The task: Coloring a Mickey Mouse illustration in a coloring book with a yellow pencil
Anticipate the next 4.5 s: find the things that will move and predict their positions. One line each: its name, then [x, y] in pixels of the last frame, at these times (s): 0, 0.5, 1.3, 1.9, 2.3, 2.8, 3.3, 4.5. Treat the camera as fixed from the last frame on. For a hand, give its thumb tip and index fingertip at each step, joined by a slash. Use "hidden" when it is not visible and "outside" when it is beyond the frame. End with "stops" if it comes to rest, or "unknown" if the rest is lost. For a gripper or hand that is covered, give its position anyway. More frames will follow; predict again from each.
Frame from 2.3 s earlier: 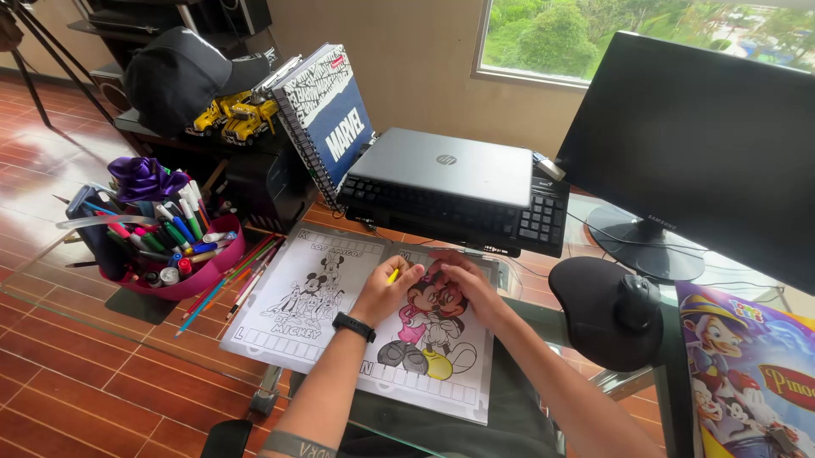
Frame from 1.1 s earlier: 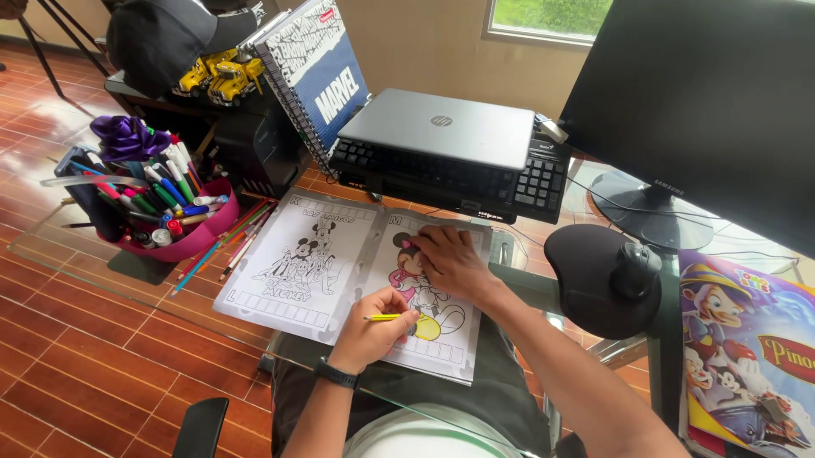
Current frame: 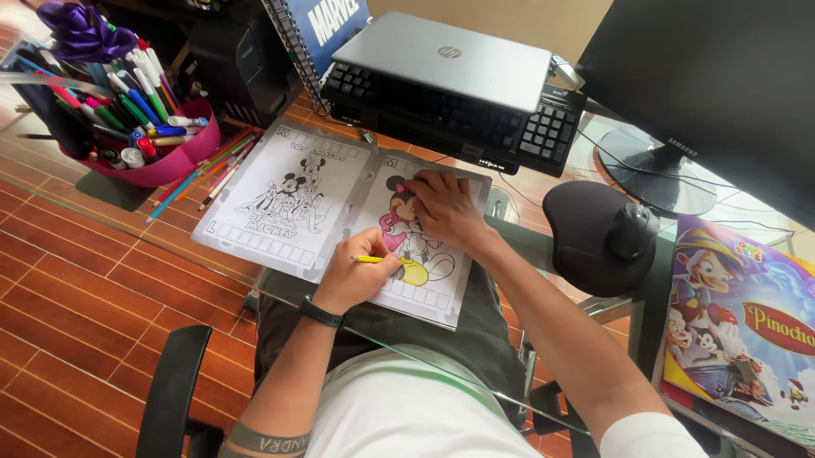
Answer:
left hand: [392, 262]/[390, 265] [395, 262]/[390, 268] [395, 270]/[391, 273] [395, 275]/[391, 276] [395, 269]/[393, 271] [398, 275]/[393, 277] [400, 276]/[394, 277] [397, 264]/[392, 268]

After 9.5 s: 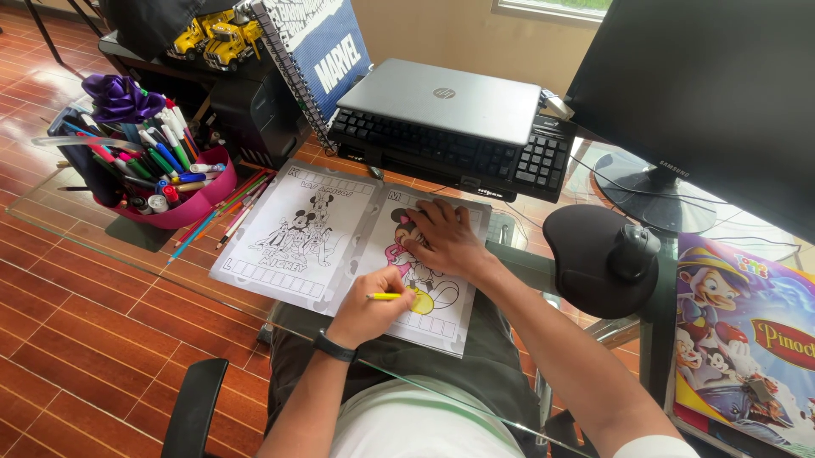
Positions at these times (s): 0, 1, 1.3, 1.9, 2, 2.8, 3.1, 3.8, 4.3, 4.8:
left hand: [410, 294]/[404, 299] [407, 287]/[401, 292] [410, 291]/[405, 297] [406, 281]/[400, 281] [403, 282]/[398, 279] [406, 304]/[405, 307] stops

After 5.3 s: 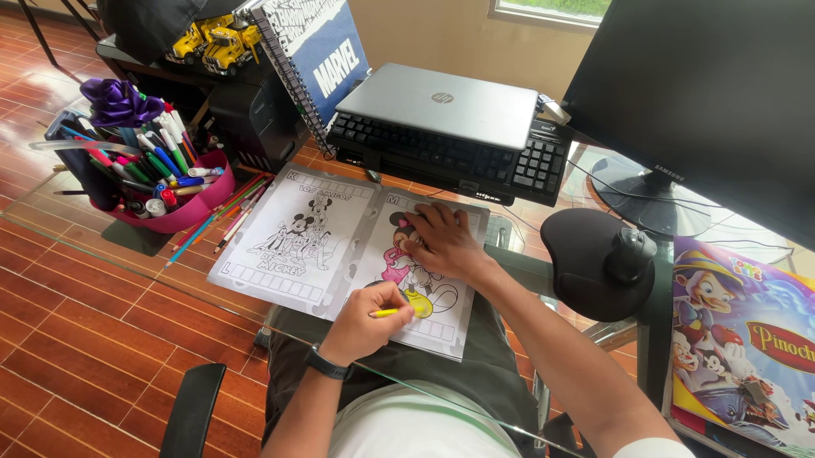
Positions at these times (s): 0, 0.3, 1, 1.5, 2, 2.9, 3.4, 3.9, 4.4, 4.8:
left hand: [407, 309]/[406, 312] [407, 307]/[406, 311] [405, 310]/[405, 316] [405, 305]/[403, 312] [404, 308]/[403, 313] [407, 309]/[407, 315] [396, 309]/[396, 315] [399, 317]/[384, 328] stops

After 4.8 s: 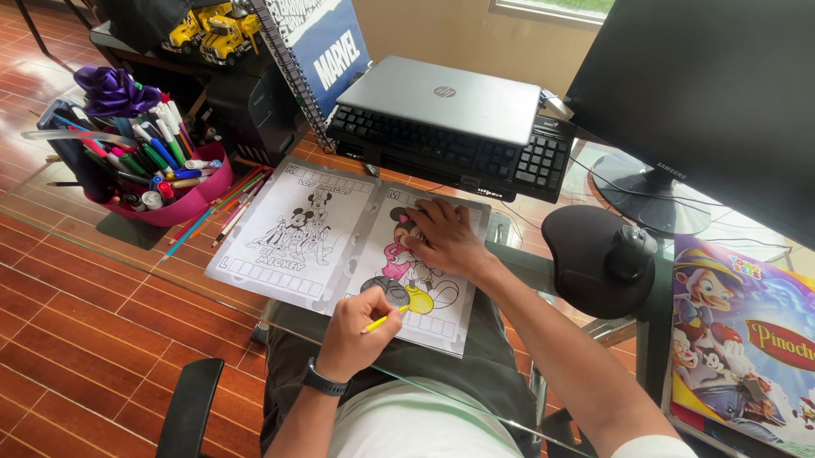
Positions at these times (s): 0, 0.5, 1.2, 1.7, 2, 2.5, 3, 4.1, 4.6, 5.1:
left hand: [397, 313]/[383, 324] [399, 309]/[384, 322] [402, 313]/[386, 325] [397, 303]/[393, 312] [399, 306]/[396, 314] [401, 312]/[398, 320] [404, 313]/[401, 320] [406, 314]/[388, 322] [404, 310]/[389, 320] [401, 313]/[400, 317]

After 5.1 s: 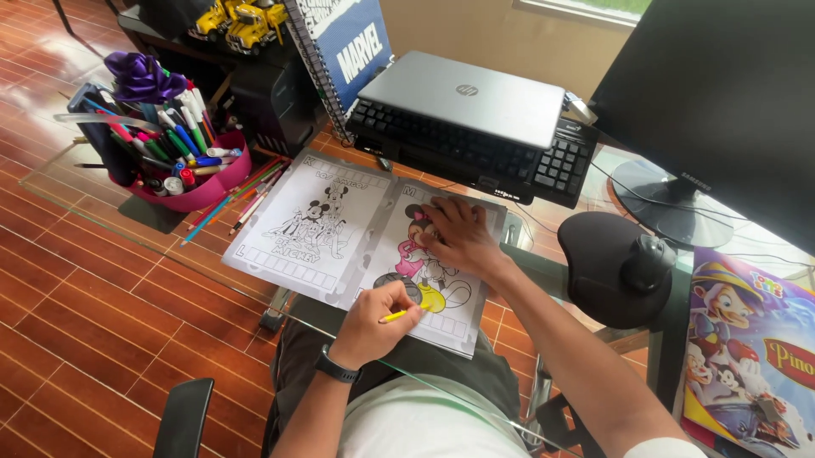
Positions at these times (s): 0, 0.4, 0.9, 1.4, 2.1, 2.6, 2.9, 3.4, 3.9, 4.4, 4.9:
left hand: [415, 310]/[413, 314] [412, 301]/[412, 307] [412, 299]/[412, 303] [418, 302]/[404, 309] [411, 297]/[409, 302] [417, 308]/[417, 312] [414, 306]/[415, 311] [411, 297]/[409, 302] [409, 292]/[408, 298] [406, 290]/[406, 298] [413, 295]/[410, 302]

